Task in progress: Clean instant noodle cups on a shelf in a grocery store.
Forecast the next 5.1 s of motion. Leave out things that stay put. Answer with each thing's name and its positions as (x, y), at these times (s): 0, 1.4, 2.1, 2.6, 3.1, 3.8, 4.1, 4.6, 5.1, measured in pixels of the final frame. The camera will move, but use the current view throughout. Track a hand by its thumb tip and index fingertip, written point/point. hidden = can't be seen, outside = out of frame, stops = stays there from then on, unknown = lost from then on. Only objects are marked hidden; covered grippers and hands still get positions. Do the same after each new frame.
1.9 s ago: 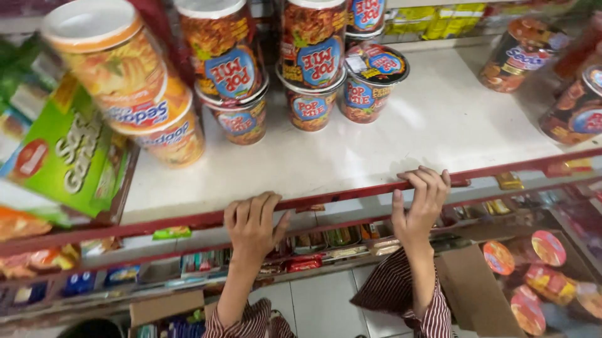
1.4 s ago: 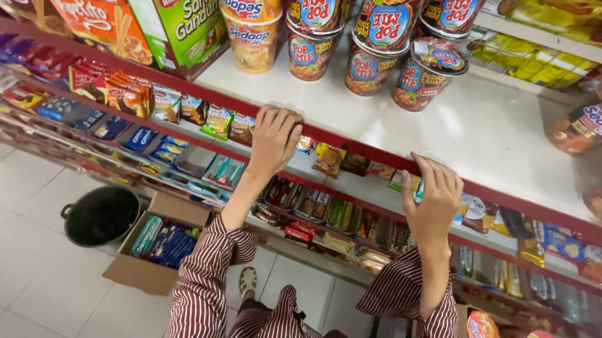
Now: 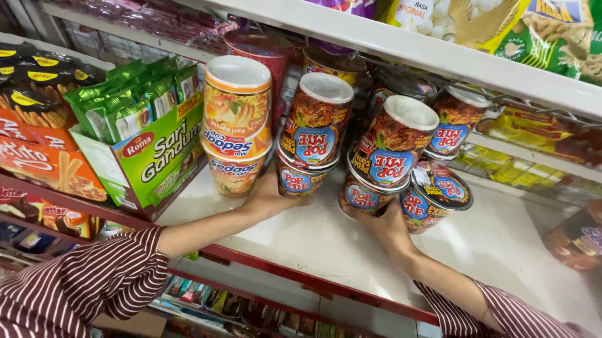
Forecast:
dark Pop Mie noodle cup: (301, 178) (322, 188) stops
dark Pop Mie noodle cup with white base: (315, 120) (339, 133) stops
dark Pop Mie noodle cup: (366, 193) (382, 198) stops
black Pop Mie noodle cup: (433, 197) (438, 201) (425, 200) (447, 206) stops
black Pop Mie noodle cup: outside outside outside outside outside outside outside outside (558, 200)
left hand: (312, 201)/(287, 157) (381, 246)/(351, 193) (258, 172)/(207, 129) unknown
right hand: (346, 211)/(369, 185) (422, 232)/(423, 206) (410, 238)/(411, 208) outside/(514, 323) outside outside outside outside (557, 229)/outside

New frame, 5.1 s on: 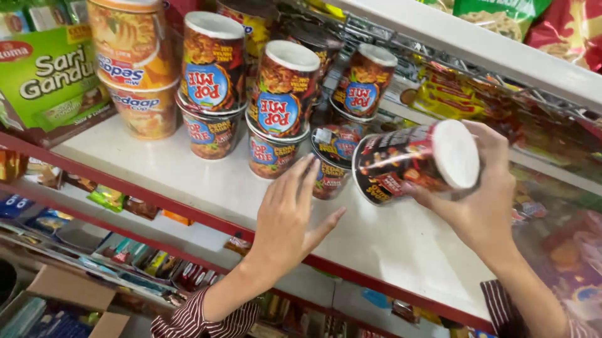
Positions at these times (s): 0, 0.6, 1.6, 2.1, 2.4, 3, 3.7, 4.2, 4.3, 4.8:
black Pop Mie noodle cup: (414, 161) (363, 121) hidden hidden hidden hidden hidden hidden hidden hidden
left hand: (342, 210)/(313, 162) (341, 216)/(321, 159) outside outside outside outside outside outside outside outside
right hand: (405, 186)/(466, 124) (358, 124)/(382, 79) outside outside outside outside outside outside outside outside

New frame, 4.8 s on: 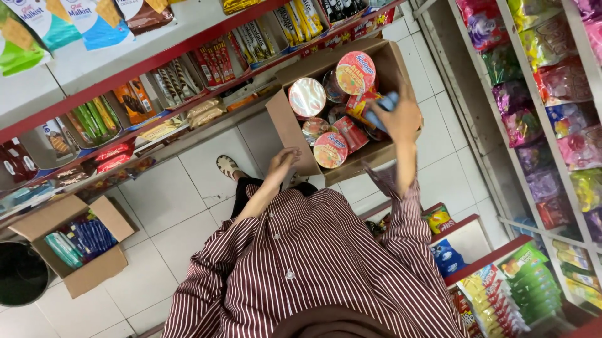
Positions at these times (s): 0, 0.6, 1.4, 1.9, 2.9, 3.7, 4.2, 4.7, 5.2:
blue cleaning cloth: (381, 110) (377, 74) (330, 100) (334, 104) (301, 179) outside outside outside outside
black Pop Mie noodle cup: (334, 85) (334, 85) (330, 88) (335, 98) (205, 204) outside outside outside outside
red Sedaap noodle cup with pink lid: (356, 73) (373, 65) (380, 77) stops
left hand: (292, 151)/(298, 148) (273, 153)/(279, 148) (274, 150)/(280, 146) (273, 147)/(275, 140) (251, 204)/(198, 161) (112, 295)/outside (89, 323)/outside (112, 312)/(99, 276) (98, 327)/(131, 280)
right hand: (367, 103)/(400, 71) (361, 76)/(398, 56) (324, 104)/(344, 75) (326, 121)/(357, 81) (342, 136)/(328, 131) (167, 311)/(105, 325) outside (160, 325)/(127, 321) outside

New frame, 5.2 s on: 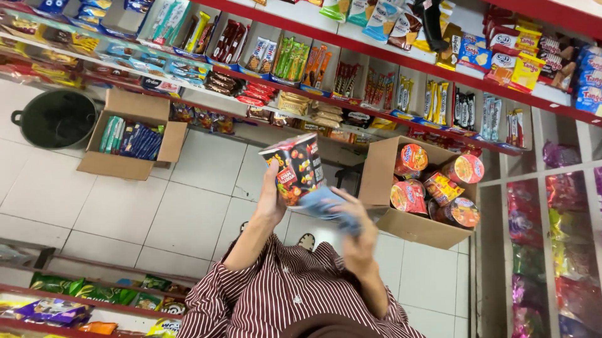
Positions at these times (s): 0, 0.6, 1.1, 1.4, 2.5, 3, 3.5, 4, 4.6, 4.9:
blue cleaning cloth: (329, 208) (330, 207) (350, 189) (329, 193) (326, 223) (361, 186) (382, 204) (308, 198) (439, 254) (418, 226)
black Pop Mie noodle cup: (293, 169) (294, 176) (313, 188) (307, 178) (311, 182) (326, 196) (310, 159) (304, 159) (326, 149) (349, 153)
left hand: (273, 161)/(292, 155) (271, 171)/(295, 163) (286, 175)/(313, 169) (306, 174)/(297, 150) (287, 168)/(321, 164) (325, 191)/(327, 161) (289, 141)/(322, 148) (291, 141)/(309, 150) (320, 146)/(318, 140) (346, 152)/(339, 146)
right hand: (343, 222)/(333, 208) (332, 228)/(324, 213) (344, 202)/(356, 183) (320, 206)/(334, 180) (328, 248)/(326, 223) (354, 198)/(358, 173) (378, 221)/(379, 203) (304, 221)/(307, 193) (445, 250)/(442, 257) (433, 219)/(426, 223)

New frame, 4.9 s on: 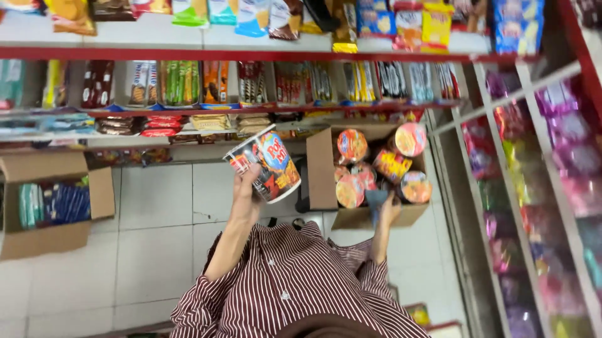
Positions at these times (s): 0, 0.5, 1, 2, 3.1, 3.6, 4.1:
black Pop Mie noodle cup: (264, 164) (263, 166) (241, 103) (240, 74) (251, 118) (259, 118) (256, 118)
black barcode scanner: (322, 14) (322, 14) (322, 14) hidden (320, 136) stops
left hand: (256, 167)/(254, 157) (241, 171)/(256, 159) (244, 133)/(209, 103) (228, 72)/(221, 73) (247, 117)/(231, 99) (255, 119)/(239, 99) (253, 118)/(243, 100)
right hand: (393, 188)/(387, 194) (368, 90)/(368, 82) (246, 142)/(256, 83) (326, 14)/(343, 10) (357, 148)/(328, 112) (354, 157)/(325, 120) (351, 157)/(325, 124)

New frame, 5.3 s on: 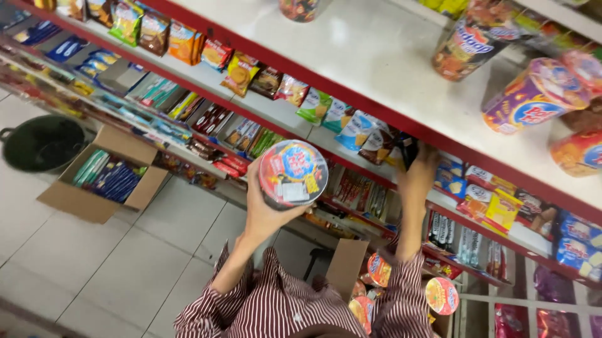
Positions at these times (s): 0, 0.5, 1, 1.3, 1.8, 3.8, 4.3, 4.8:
black Pop Mie noodle cup: (293, 175) (340, 204) (487, 91) outside outside outside hidden hidden
black barcode scanner: (406, 150) (422, 141) stops
left hand: (309, 206)/(267, 156) (341, 244)/(306, 184) (274, 20)/outside (263, 6)/outside (278, 20)/outside (312, 13)/outside unknown
right hand: (397, 158)/(420, 141) (319, 232)/(329, 209) (413, 168)/(433, 145) (383, 44)/(400, 33) (381, 13)/(407, 4) (488, 112)/(503, 105) (487, 297)/(496, 285) outside

